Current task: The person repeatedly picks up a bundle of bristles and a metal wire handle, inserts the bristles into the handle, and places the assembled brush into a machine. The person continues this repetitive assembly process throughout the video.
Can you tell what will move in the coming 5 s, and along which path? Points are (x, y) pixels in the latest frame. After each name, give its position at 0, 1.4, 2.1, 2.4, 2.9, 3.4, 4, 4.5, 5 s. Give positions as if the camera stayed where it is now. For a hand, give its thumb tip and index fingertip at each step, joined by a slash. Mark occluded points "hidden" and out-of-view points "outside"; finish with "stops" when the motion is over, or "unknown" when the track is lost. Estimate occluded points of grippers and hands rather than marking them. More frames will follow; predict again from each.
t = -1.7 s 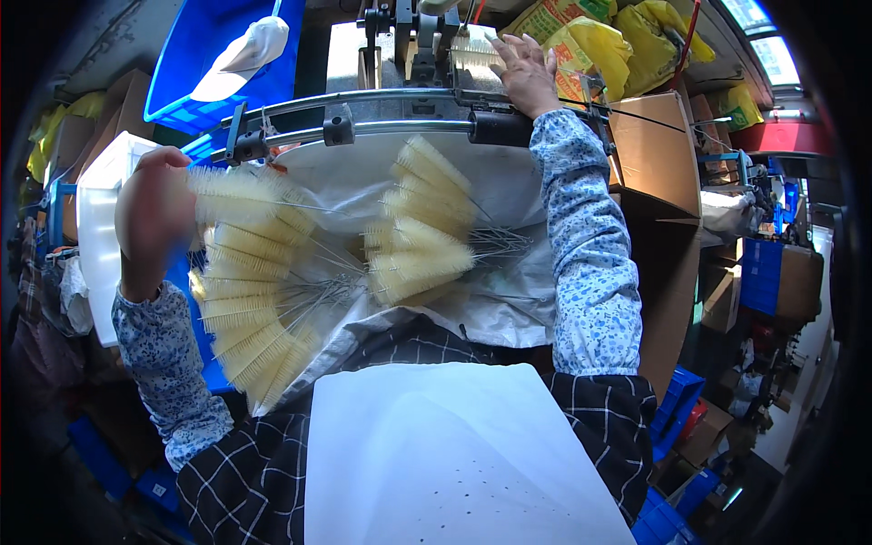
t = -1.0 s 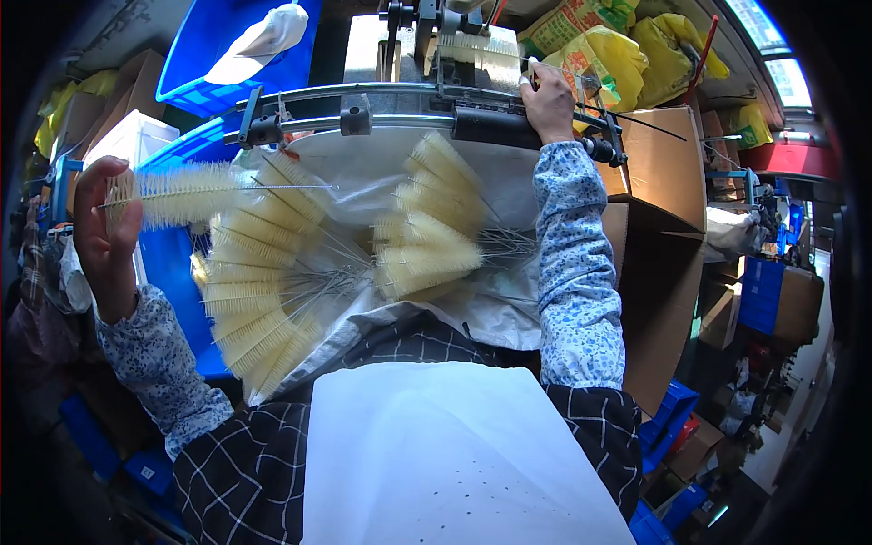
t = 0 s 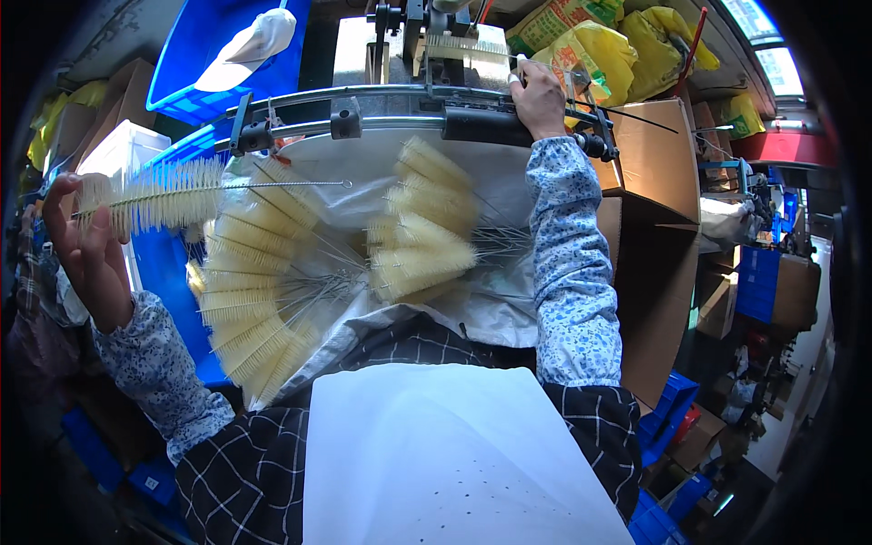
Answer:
cream bottle brush: (470, 50) (425, 159) (425, 159) (425, 159) (425, 159) (425, 159) (425, 159) hidden hidden
cream bottle brush: (170, 196) (486, 64) (498, 60) (487, 56) (431, 45) (441, 45) (518, 59) (474, 104) (425, 160)
cream bottle brush: hidden hidden (237, 203) (202, 204) (177, 205) (175, 186) (211, 152) (399, 150) (494, 63)
sliding machine carriage with black grip: (485, 125) (505, 130) (510, 132) (500, 130) (443, 120) (460, 121) (516, 133) stops
left hand: (96, 217)/(82, 177) (261, 223)/(257, 189) (196, 205)/(191, 182) (149, 210)/(140, 186) (114, 218)/(106, 187) (101, 207)/(95, 172) (132, 161)/(136, 125) (380, 169)/(374, 127) (269, 223)/(264, 187)
right hand: (513, 79)/(520, 61) (505, 79)/(497, 62) (523, 81)/(539, 53) (526, 83)/(536, 63) (477, 69)/(485, 57) (493, 72)/(501, 56) (581, 88)/(577, 78) (436, 159)/(427, 136) (514, 77)/(509, 64)

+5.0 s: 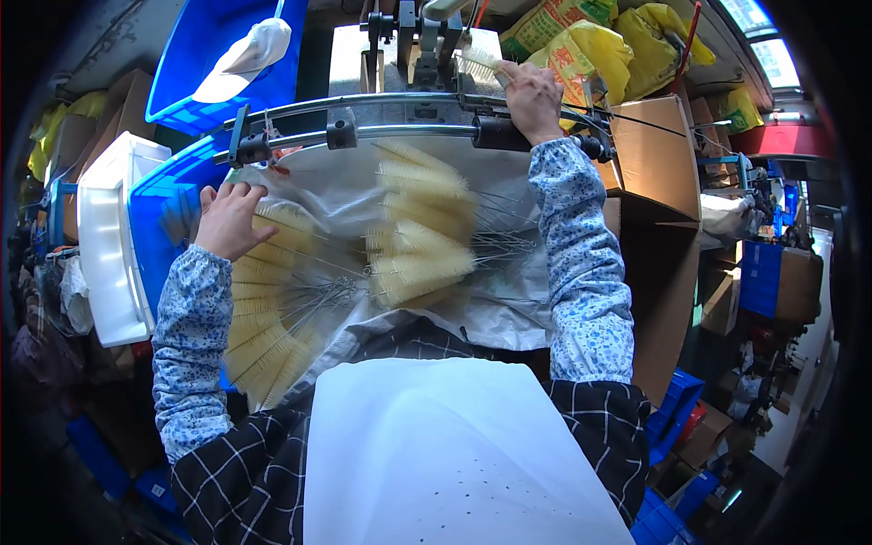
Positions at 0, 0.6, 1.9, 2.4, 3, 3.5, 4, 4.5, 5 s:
cream bottle brush: (485, 65) (478, 56) (405, 46) (467, 54) (518, 69) (415, 165) stops
cream bottle brush: hidden (260, 220) (184, 210) (167, 215) (289, 181) (422, 122) (479, 63) (471, 58) (474, 57)
cream bottle brush: hidden hidden hidden hidden hidden hidden (287, 231) (294, 233) (277, 214)
sliding machine carriage with black grip: (504, 132) (504, 132) (411, 116) (484, 130) (501, 134) stops
left hand: (267, 232)/(261, 196) (237, 219)/(241, 193) (116, 218)/(110, 177) (100, 224)/(95, 185) (216, 172)/(226, 136) (342, 212)/(338, 161) (284, 236)/(284, 202) (283, 238)/(294, 208) (253, 217)/(259, 185)
right hand: (506, 78)/(499, 65) (502, 70)/(506, 46) (450, 69)/(463, 53) (509, 81)/(516, 66) (578, 102)/(572, 96) (461, 141)/(449, 116) (494, 77)/(493, 65) (489, 65)/(480, 52) (501, 65)/(490, 55)

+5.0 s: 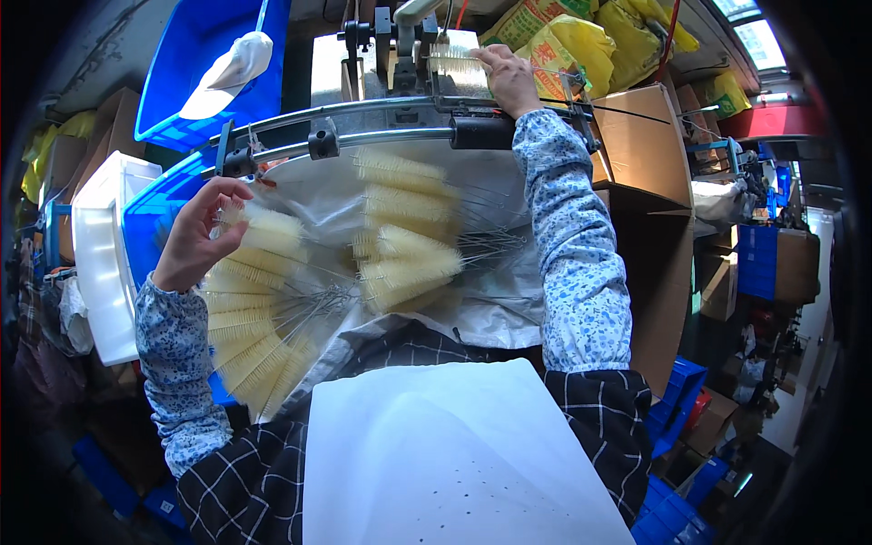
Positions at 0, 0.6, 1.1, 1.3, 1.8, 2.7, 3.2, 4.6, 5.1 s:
cream bottle brush: (456, 57) (439, 61) (414, 62) (431, 62) (436, 63) (425, 61) (398, 59) (452, 62) (497, 50)
sliding machine carriage with black grip: (485, 132) hidden hidden hidden (458, 132) (444, 131) (421, 127) (480, 132) (486, 132)
left hand: (242, 228)/(246, 196) (544, 139)/(555, 102) (564, 162)/(588, 102) (571, 154)/(588, 105) (585, 123)/(587, 103) (592, 168)/(577, 103) (584, 157)/(561, 102) (516, 258)/(530, 220) (215, 304)/(197, 275)
right hand: (484, 64)/(471, 54) (470, 75)/(461, 54) (468, 68)/(452, 54) (479, 75)/(484, 44) (492, 90)/(505, 66) (478, 87)/(488, 70) (456, 80)/(464, 65) (506, 82)/(513, 63) (552, 64)/(548, 59)

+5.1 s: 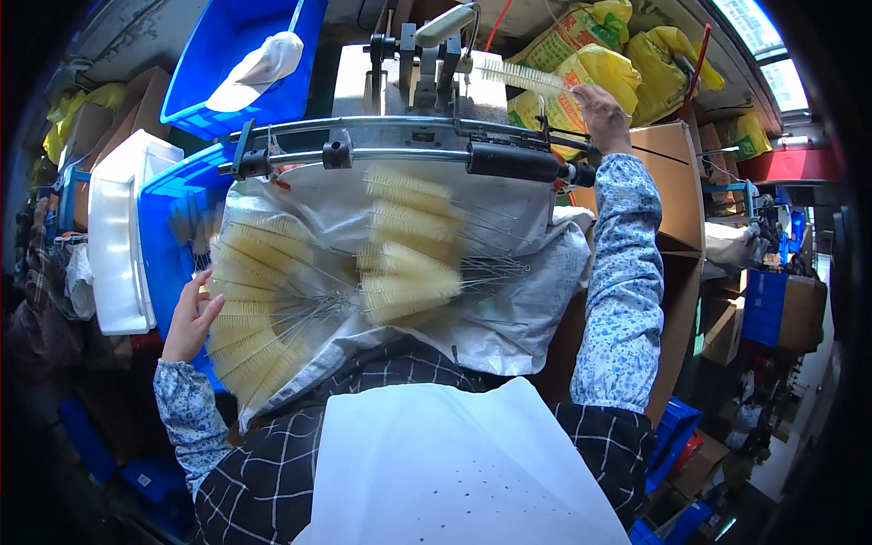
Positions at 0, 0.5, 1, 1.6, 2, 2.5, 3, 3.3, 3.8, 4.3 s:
cream bottle brush: (525, 78) (592, 171) (578, 188) (550, 182) (510, 165) (407, 271) stops
cream bottle brush: hidden hidden (244, 294) (236, 295) (205, 315) (362, 348) (471, 89) (473, 89) (485, 85) (480, 82)
sliding machine carriage with black grip: (512, 162) (512, 162) (512, 162) (512, 162) (512, 162) (512, 162) (512, 162) (512, 162) (512, 162) (495, 159)
left hand: (219, 300)/(205, 269) (213, 281)/(207, 260) (227, 289)/(217, 270) (202, 288)/(192, 275) (131, 319)/(116, 304) (333, 367)/(333, 349) (194, 315)/(206, 304) (203, 262)/(216, 250) (186, 315)/(184, 305) (241, 338)/(215, 303)
right hand: (577, 97)/(574, 92) (618, 236)/(599, 225) (607, 257)/(582, 252) (573, 254)/(549, 255) (531, 271)/(514, 268) (386, 355)/(371, 324) (495, 101)/(489, 88) (494, 101)/(484, 88) (509, 101)/(514, 75) (523, 114)/(534, 92)

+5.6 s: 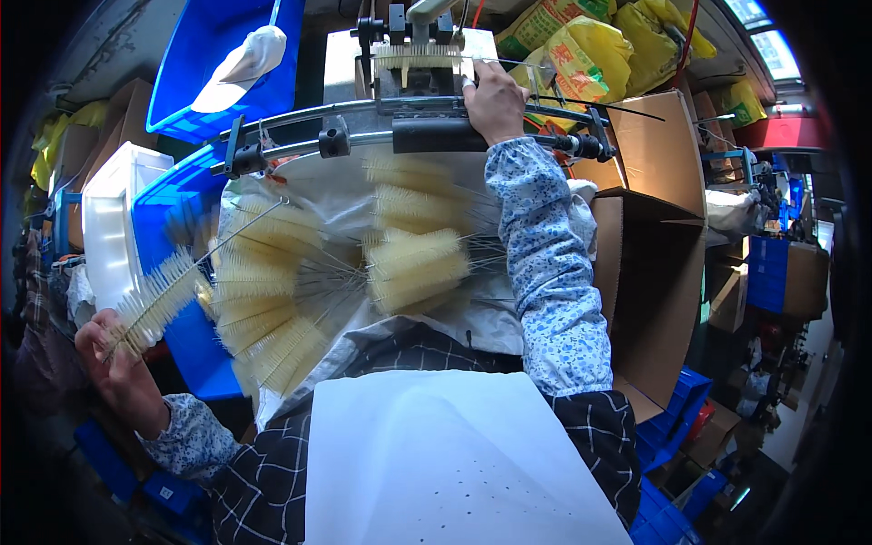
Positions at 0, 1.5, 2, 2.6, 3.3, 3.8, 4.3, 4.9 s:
cream bottle brush: (420, 57) (381, 224) stops
cream bottle brush: (157, 300) (474, 68) (465, 58) (482, 61) (410, 56) (421, 57) (495, 62) (462, 111)
cream bottle brush: hidden (280, 228) (252, 225) (164, 234) (142, 250) (169, 229) (243, 182) (391, 180)
sliding machine carriage with black grip: (436, 134) (496, 135) (496, 135) (501, 134) (428, 131) (437, 133) (499, 136) (499, 136)
left hand: (115, 350)/(99, 324) (261, 233)/(254, 200) (202, 226)/(196, 197) (102, 261)/(88, 230) (79, 284)/(60, 252) (94, 261)/(75, 225) (154, 190)/(152, 152) (351, 198)/(344, 153)
right hand: (468, 82)/(476, 63) (503, 85)/(491, 69) (492, 68)/(476, 57) (521, 83)/(531, 64) (456, 77)/(465, 61) (469, 79)/(476, 64) (558, 71)/(557, 63) (427, 172)/(422, 146)

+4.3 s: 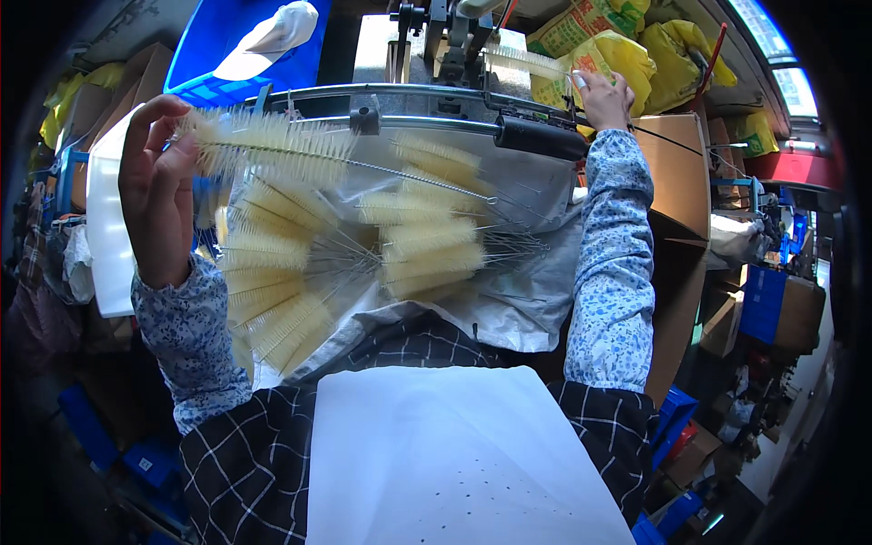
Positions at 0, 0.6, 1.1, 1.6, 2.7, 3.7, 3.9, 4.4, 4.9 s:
cream bottle brush: (526, 64) (491, 107) (446, 168) (446, 168) (446, 168) (446, 168) (446, 168) hidden hidden
cream bottle brush: (272, 147) (419, 167) (501, 64) (498, 57) (457, 47) (532, 65) (561, 71) (440, 192) (440, 192)
cream bottle brush: hidden hidden (289, 205) (247, 157) (186, 181) (255, 172) (299, 169) (452, 118) (510, 65)
sliding machine carriage with black grip: (537, 138) (537, 138) (537, 138) (537, 138) (491, 117) (556, 133) stops
left hand: (179, 142)/(182, 103) (385, 177)/(384, 131) (267, 210)/(265, 180) (205, 185)/(199, 160) (103, 225)/(91, 191) (156, 193)/(149, 152) (209, 174)/(207, 135) (355, 187)/(345, 123) (253, 269)/(245, 227)
right hand: (588, 82)/(588, 73) (461, 161)/(457, 135) (531, 82)/(520, 65) (523, 71)/(513, 49) (508, 77)/(516, 59) (587, 83)/(587, 73) (612, 102)/(608, 94) (494, 140)/(490, 115) (532, 81)/(524, 65)

